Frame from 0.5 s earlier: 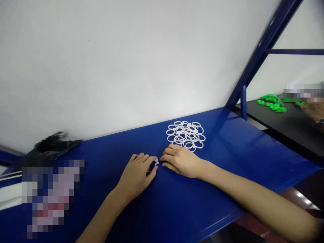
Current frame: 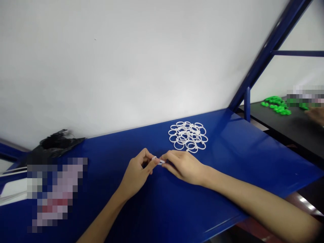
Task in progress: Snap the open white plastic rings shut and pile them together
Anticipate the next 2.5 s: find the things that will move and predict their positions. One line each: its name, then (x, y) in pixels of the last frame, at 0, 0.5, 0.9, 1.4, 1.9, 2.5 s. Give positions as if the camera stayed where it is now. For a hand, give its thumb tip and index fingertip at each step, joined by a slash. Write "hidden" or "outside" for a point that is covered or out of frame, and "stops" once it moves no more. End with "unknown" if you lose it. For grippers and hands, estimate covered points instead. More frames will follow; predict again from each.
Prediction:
white plastic snap ring: (159, 162) (164, 177) (172, 158) (186, 130) hidden hidden
left hand: (158, 158)/(152, 163) (160, 166)/(158, 170) (166, 166)/(166, 162) (166, 169)/(168, 162) stops
right hand: (163, 165)/(162, 162) (164, 171)/(165, 174) (173, 151)/(166, 154) (184, 130)/(181, 126) (177, 139)/(180, 125) (176, 140)/(179, 126)

